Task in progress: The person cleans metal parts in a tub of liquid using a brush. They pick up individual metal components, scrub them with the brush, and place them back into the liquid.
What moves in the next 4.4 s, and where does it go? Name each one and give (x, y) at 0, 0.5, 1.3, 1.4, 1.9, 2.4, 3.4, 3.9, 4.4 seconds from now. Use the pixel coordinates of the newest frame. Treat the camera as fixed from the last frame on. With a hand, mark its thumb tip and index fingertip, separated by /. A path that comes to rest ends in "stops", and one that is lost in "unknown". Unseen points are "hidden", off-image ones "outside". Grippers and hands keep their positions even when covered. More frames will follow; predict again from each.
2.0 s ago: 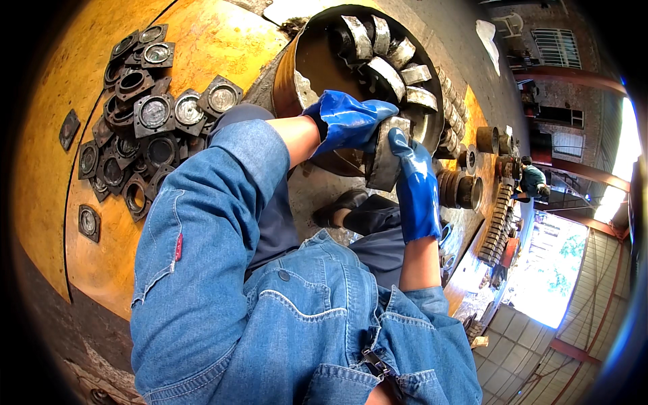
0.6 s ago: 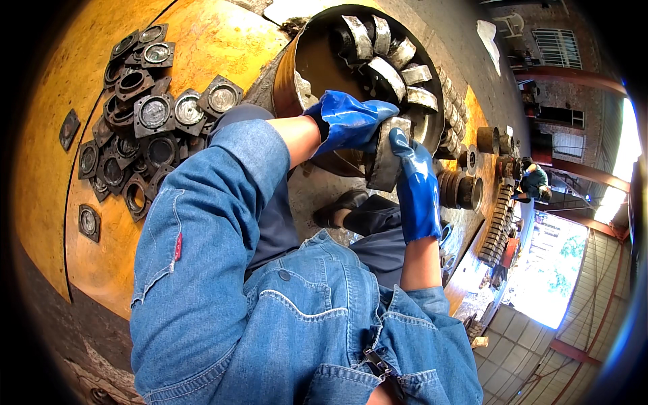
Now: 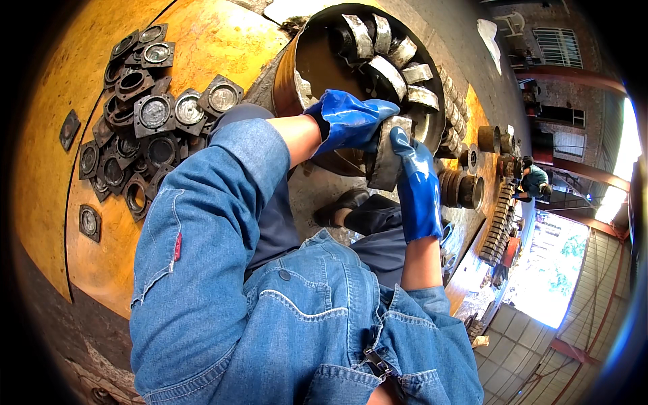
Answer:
grey metal bearing housing: (387, 153) (386, 153) (386, 153) (388, 153) (386, 153) (387, 152) (385, 155) (380, 119) (381, 116)
left hand: (387, 124)/(397, 114) (389, 127)/(399, 116) (385, 132)/(397, 116) (384, 134)/(399, 116) (381, 135)/(398, 115) (381, 135)/(397, 114) (382, 134)/(396, 117) (364, 90)/(372, 109) (375, 101)/(360, 98)
right hand: (402, 139)/(397, 147) (403, 140)/(399, 149) (404, 142)/(401, 151) (405, 143)/(402, 152) (405, 141)/(401, 149) (405, 141)/(402, 148) (400, 144)/(399, 152) (389, 129)/(384, 133) (418, 142)/(395, 143)

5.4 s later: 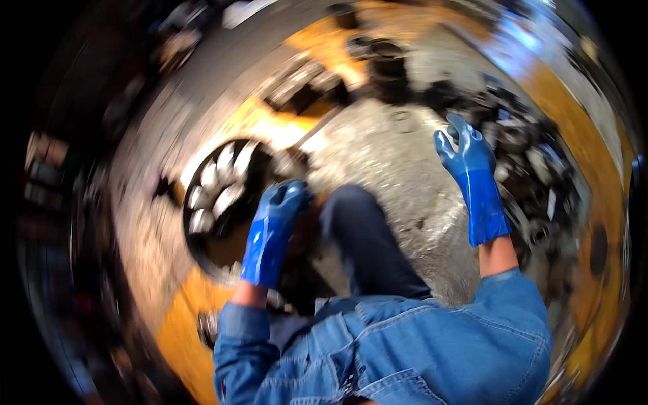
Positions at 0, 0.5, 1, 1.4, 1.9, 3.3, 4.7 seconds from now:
grey metal bearing housing: (230, 198) (230, 198) (238, 199) (240, 201) (239, 219) (243, 237) (236, 250)
thin metal scraper tool: hidden hidden hidden hidden hidden (251, 213) (263, 241)
left hand: (298, 187)/(305, 186) (257, 259)/(258, 257) (238, 215)/(225, 194) (234, 212)/(230, 204) (247, 235)/(236, 240) (232, 221)/(236, 227) (245, 257)/(240, 262)
right hand: (436, 136)/(449, 118) (266, 227)/(273, 212) (274, 233)/(284, 226) (276, 215)/(287, 212) (300, 251)/(299, 240) (262, 215)/(262, 215) (279, 236)/(282, 233)

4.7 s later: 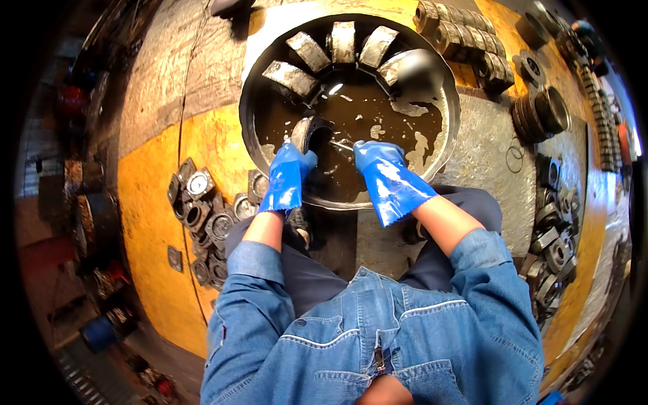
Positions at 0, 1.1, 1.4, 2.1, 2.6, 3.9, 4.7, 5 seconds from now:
grey metal bearing housing: (312, 137) (324, 131) (322, 130) (324, 129) (317, 130) (317, 139) (310, 146) (305, 146)
thin metal scraper tool: (343, 146) (360, 150) (357, 162) (358, 164) hidden hidden hidden hidden
red-handled brush: hidden hidden hidden hidden hidden (400, 115) (343, 110) (325, 120)
left hand: (312, 150)/(294, 147) (322, 152)/(304, 141) (319, 150)/(302, 141) (322, 149)/(306, 141) (325, 134)/(314, 136) (298, 135)/(300, 134) (289, 152)/(280, 126) (279, 150)/(276, 124)
right hand: (368, 158)/(370, 155) (378, 161)/(380, 160) (378, 175)/(378, 173) (380, 175)/(379, 174) (406, 183)/(422, 187) (409, 106)/(398, 108) (335, 117)/(334, 116) (318, 134)/(317, 132)

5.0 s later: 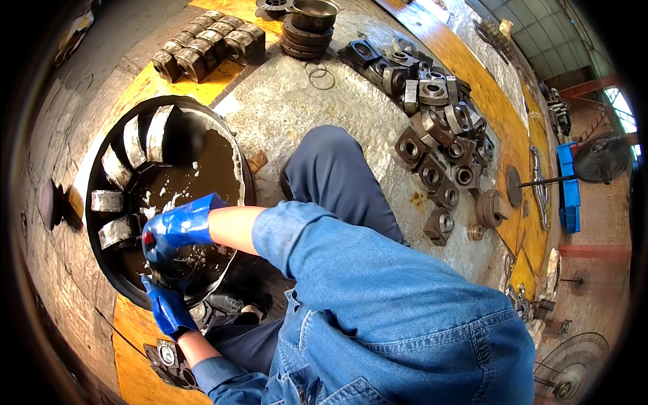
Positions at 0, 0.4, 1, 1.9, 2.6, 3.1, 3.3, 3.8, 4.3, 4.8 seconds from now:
red-handled brush: (151, 246) (160, 205) (156, 233) (189, 204) (194, 259) (174, 214) (191, 228) (182, 243) (161, 247) (169, 266)
left hand: (164, 291)/(144, 277) (169, 284)/(146, 274) (156, 274)/(156, 271) (159, 279)/(149, 269) (158, 277)/(148, 272) (159, 277)/(150, 267) (158, 280)/(150, 269) (162, 291)/(147, 279) (162, 293)/(150, 275) (149, 269)/(166, 265)
right hand: (157, 260)/(157, 258) (173, 225)/(166, 219) (149, 234)/(154, 233) (176, 199)/(178, 205) (192, 257)/(205, 257) (165, 215)/(173, 218) (181, 232)/(191, 234) (183, 225)/(181, 232) (166, 255)/(167, 254) (195, 276)/(191, 269)

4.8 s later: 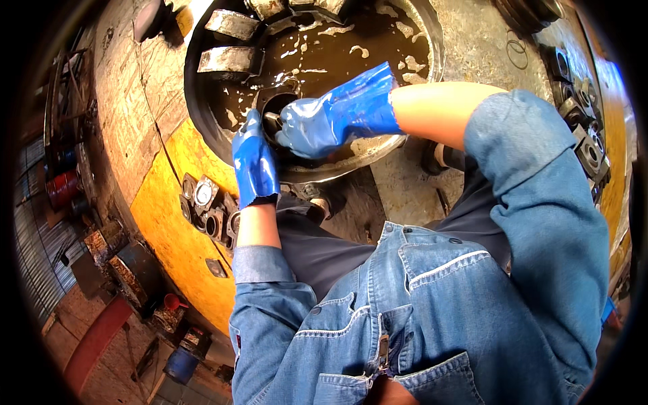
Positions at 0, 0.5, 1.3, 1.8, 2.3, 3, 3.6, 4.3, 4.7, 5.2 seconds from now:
red-handled brush: (277, 122) (283, 120) (283, 104) (279, 120) (276, 135) (295, 108) (277, 136) (288, 144) (295, 99) (302, 101)
left hand: (252, 113)/(274, 118) (254, 106)/(273, 109) (254, 111)/(263, 115) (254, 111)/(266, 113) (250, 108)/(268, 112) (260, 131)/(257, 111) (251, 110)/(267, 112) (253, 107)/(270, 109) (256, 112)/(268, 108) (264, 127)/(262, 108)
right hand: (301, 148)/(300, 137) (294, 128)/(288, 122) (283, 117)/(271, 115) (311, 129)/(314, 120) (296, 136)/(295, 130) (282, 114)/(295, 105) (297, 137)/(293, 128) (295, 139)/(296, 130) (294, 110)/(284, 111) (291, 117)/(298, 98)

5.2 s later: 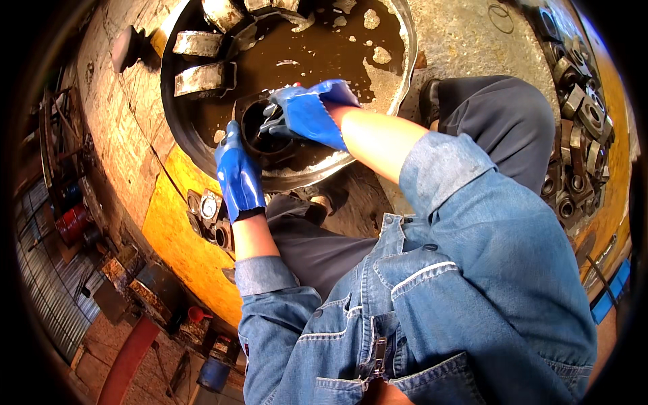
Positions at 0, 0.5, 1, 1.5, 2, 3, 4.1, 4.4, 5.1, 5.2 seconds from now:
grey metal bearing housing: (262, 128) (258, 130) (258, 127) (262, 127) (263, 127) (263, 129) (261, 112) (260, 114) (257, 114) (262, 107)
red-handled brush: (282, 103) (271, 146) (260, 110) (265, 107) (280, 107) (273, 136) (273, 94) (274, 88) (295, 109) (289, 96)
left hand: (249, 136)/(244, 118) (237, 125)/(247, 121) (235, 120)/(251, 120) (232, 120)/(252, 118) (233, 124)/(249, 121) (238, 119)/(251, 119) (247, 114)/(261, 118) (248, 114)/(261, 118) (259, 112)/(262, 121) (265, 109)/(261, 119)
right hand: (274, 122)/(278, 101) (298, 138)/(293, 132) (279, 139)/(282, 130) (263, 124)/(272, 123) (270, 123)/(270, 109) (278, 136)/(276, 131) (277, 115)/(285, 104) (264, 86)/(268, 95) (292, 100)/(290, 94) (292, 104)/(291, 92)

